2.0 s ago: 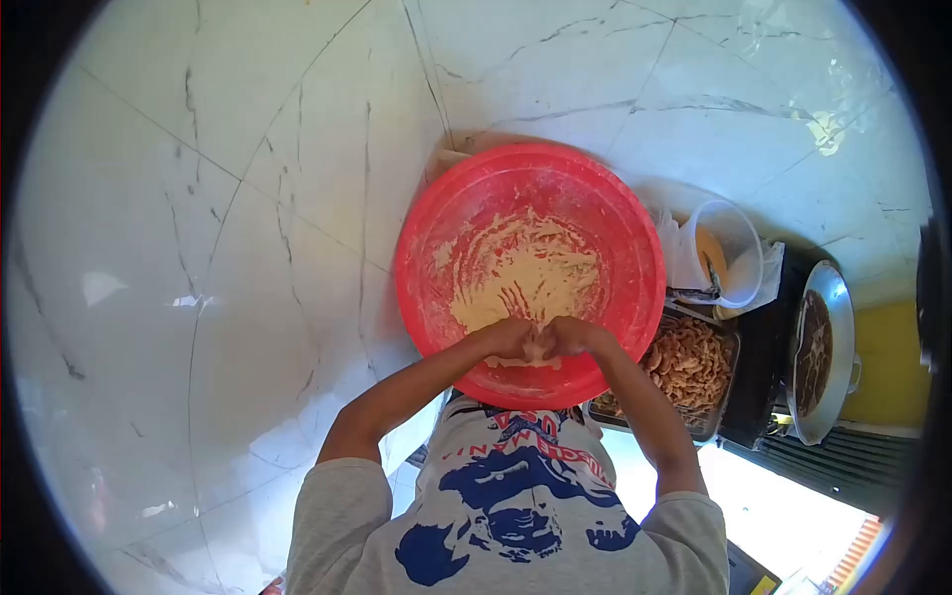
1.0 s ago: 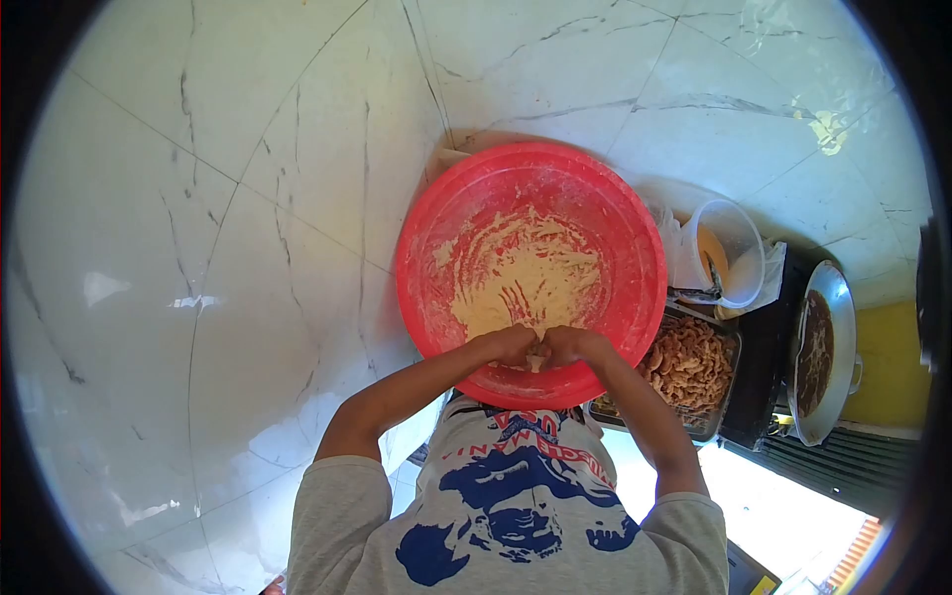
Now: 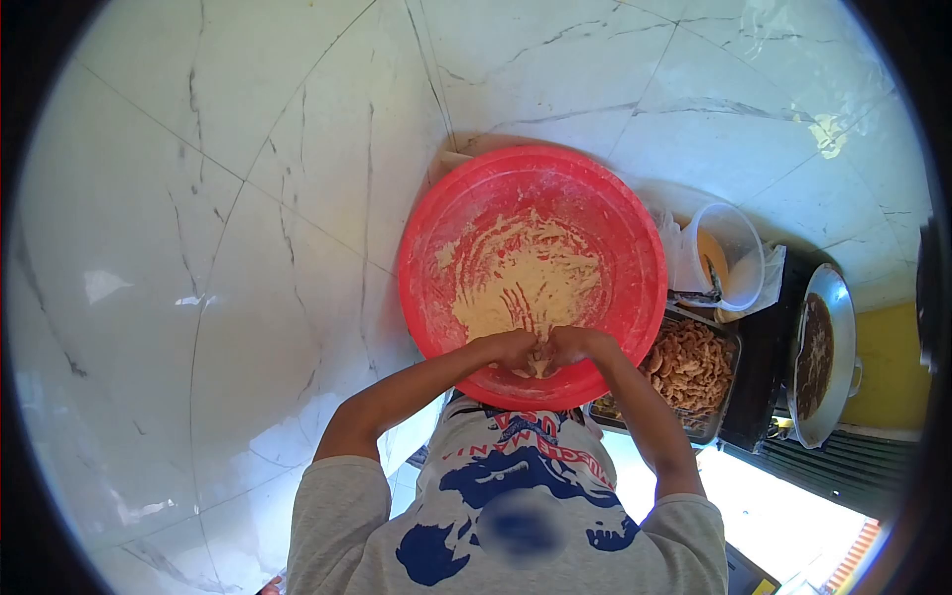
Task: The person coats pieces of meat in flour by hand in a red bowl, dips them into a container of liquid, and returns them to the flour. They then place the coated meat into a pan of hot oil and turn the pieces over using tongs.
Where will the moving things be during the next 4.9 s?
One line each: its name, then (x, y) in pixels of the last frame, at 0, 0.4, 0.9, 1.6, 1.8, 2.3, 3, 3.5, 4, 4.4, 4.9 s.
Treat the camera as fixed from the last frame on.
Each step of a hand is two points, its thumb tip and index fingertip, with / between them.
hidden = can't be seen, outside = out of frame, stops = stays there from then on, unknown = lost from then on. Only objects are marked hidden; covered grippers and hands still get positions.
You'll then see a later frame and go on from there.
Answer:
flour-coated piece of meat: (540, 358) (537, 357) (542, 329) (540, 351) (539, 345) (538, 360) (541, 341) (541, 361) (540, 350) (543, 341) (541, 352)
left hand: (528, 374)/(535, 358) (531, 372)/(533, 358) (532, 343)/(529, 325) (530, 364)/(534, 354) (528, 357)/(533, 342) (529, 378)/(534, 364) (531, 358)/(531, 347) (534, 374)/(533, 360) (531, 366)/(532, 354) (530, 351)/(530, 337) (531, 365)/(528, 354)
right hand: (551, 377)/(551, 360) (546, 370)/(551, 358) (553, 341)/(554, 326) (551, 366)/(555, 354) (549, 354)/(552, 342) (548, 378)/(548, 363) (552, 358)/(555, 345) (552, 371)/(554, 358) (551, 361)/(546, 348) (557, 355)/(550, 337) (558, 361)/(550, 351)

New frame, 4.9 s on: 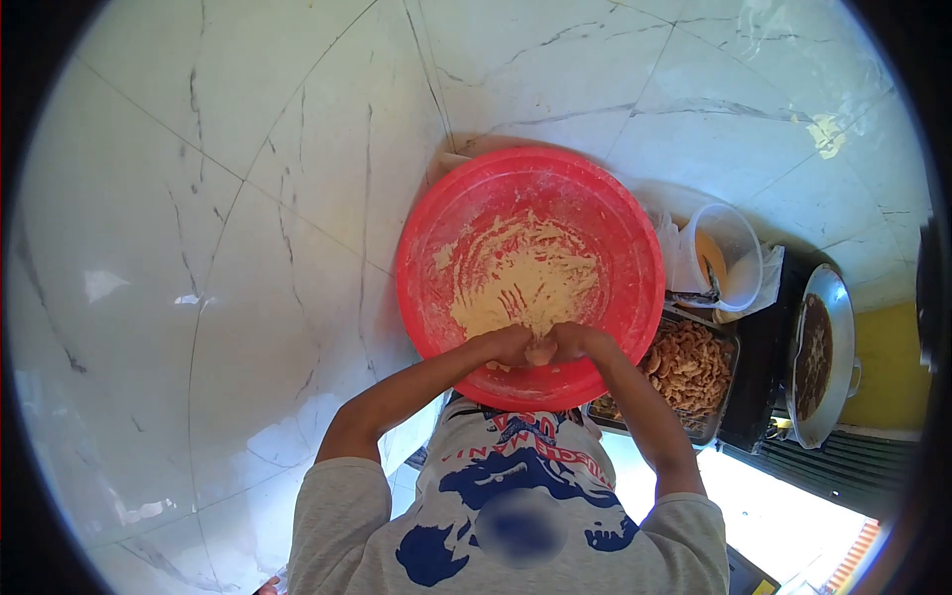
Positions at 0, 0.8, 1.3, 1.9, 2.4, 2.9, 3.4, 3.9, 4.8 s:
flour-coated piece of meat: (538, 353) (538, 354) (538, 360) (540, 357) (536, 363) (536, 345) (533, 356) (534, 361) (537, 322)
left hand: (529, 366)/(525, 355) (527, 368)/(530, 353) (527, 374)/(529, 358) (529, 371)/(532, 353) (528, 375)/(527, 362) (523, 360)/(526, 347) (520, 373)/(523, 354) (525, 373)/(527, 362) (524, 337)/(524, 317)
right hand: (556, 362)/(548, 352) (554, 370)/(548, 355) (556, 370)/(551, 358) (556, 362)/(547, 357) (546, 379)/(549, 365) (544, 359)/(546, 351) (548, 365)/(545, 348) (540, 374)/(542, 362) (558, 334)/(554, 324)

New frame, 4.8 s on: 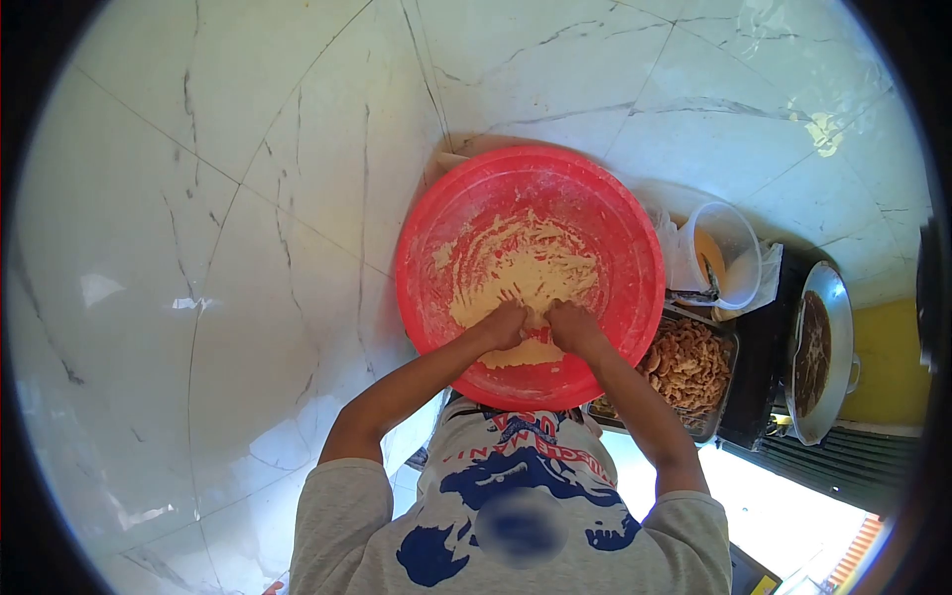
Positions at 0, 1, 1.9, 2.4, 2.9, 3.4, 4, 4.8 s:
flour-coated piece of meat: (537, 321) (540, 344) (541, 345) (541, 357) (539, 353) (534, 363) (534, 339) (536, 349)
left hand: (524, 336)/(524, 316) (531, 357)/(530, 342) (540, 357)/(534, 351) (533, 370)/(535, 358) (532, 366)/(530, 357) (523, 374)/(528, 362) (529, 347)/(523, 333) (529, 360)/(527, 351)
right hand: (558, 333)/(554, 324) (551, 356)/(550, 342) (549, 361)/(554, 354) (558, 366)/(554, 353) (552, 366)/(552, 355) (545, 376)/(544, 364) (543, 348)/(544, 341) (542, 369)/(542, 354)

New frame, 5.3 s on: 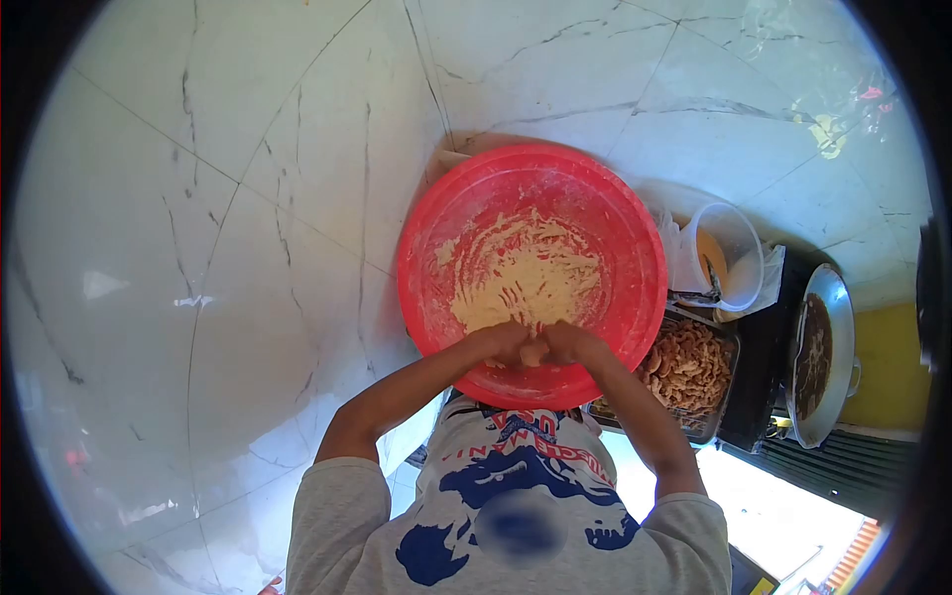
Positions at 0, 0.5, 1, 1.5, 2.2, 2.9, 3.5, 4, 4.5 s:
flour-coated piece of meat: (533, 353) (533, 349) (535, 346) (535, 354) (535, 360) (538, 342) (537, 361) (536, 348) (536, 333)
left hand: (520, 362)/(522, 344) (522, 360)/(523, 351) (523, 358)/(523, 344) (528, 365)/(526, 357) (526, 376)/(530, 356) (526, 356)/(520, 344) (529, 376)/(534, 364) (528, 357)/(530, 345) (525, 344)/(522, 333)
right hand: (544, 359)/(541, 340) (540, 364)/(544, 355) (543, 359)/(540, 343) (541, 371)/(546, 359) (549, 376)/(544, 355) (540, 350)/(545, 340) (547, 377)/(548, 360) (546, 363)/(543, 351) (556, 343)/(547, 325)

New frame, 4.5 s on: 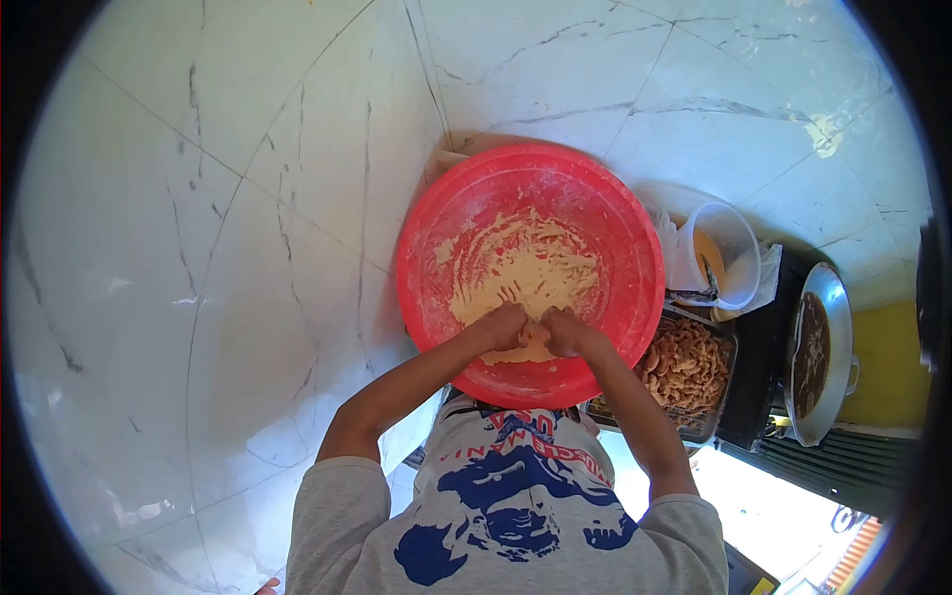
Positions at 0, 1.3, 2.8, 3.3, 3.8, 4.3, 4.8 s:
flour-coated piece of meat: (534, 332) (535, 359) (535, 360) (537, 325) (534, 312) hidden hidden
left hand: (523, 343)/(520, 331) (524, 369)/(526, 355) (523, 378)/(530, 360) (532, 331)/(523, 329) (533, 318)/(524, 310) (518, 281)/(518, 287) (484, 259)/(484, 265)
right hand: (554, 341)/(544, 323) (545, 374)/(544, 357) (545, 377)/(546, 361) (548, 347)/(549, 334) (541, 332)/(539, 314) (553, 293)/(566, 289) (569, 254)/(567, 264)

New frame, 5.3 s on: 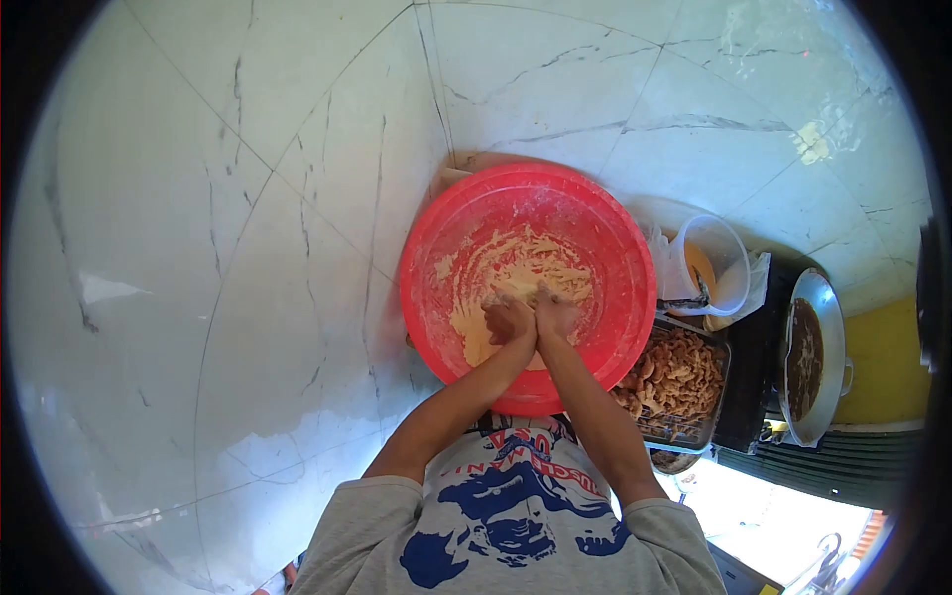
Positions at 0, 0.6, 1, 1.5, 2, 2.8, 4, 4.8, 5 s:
flour-coated piece of meat: hidden hidden hidden hidden (523, 265) (515, 290) hidden hidden hidden
metal tongs: (701, 287) (701, 287) (704, 283) (705, 293) (756, 285) (568, 304) (702, 273) (714, 267) (706, 269)
left hand: (500, 289)/(490, 304) (516, 296)/(500, 286) (519, 265)/(516, 249) (543, 258)/(540, 255) (530, 270)/(525, 263) (510, 295)/(512, 286) (495, 310)/(476, 307) (499, 305)/(482, 301) (497, 302)/(481, 296)
right hand: (543, 283)/(543, 297) (615, 269)/(617, 270) (706, 284)/(719, 290) (712, 309)/(717, 311) (751, 324)/(753, 287) (580, 322)/(585, 301) (710, 285)/(718, 282) stops

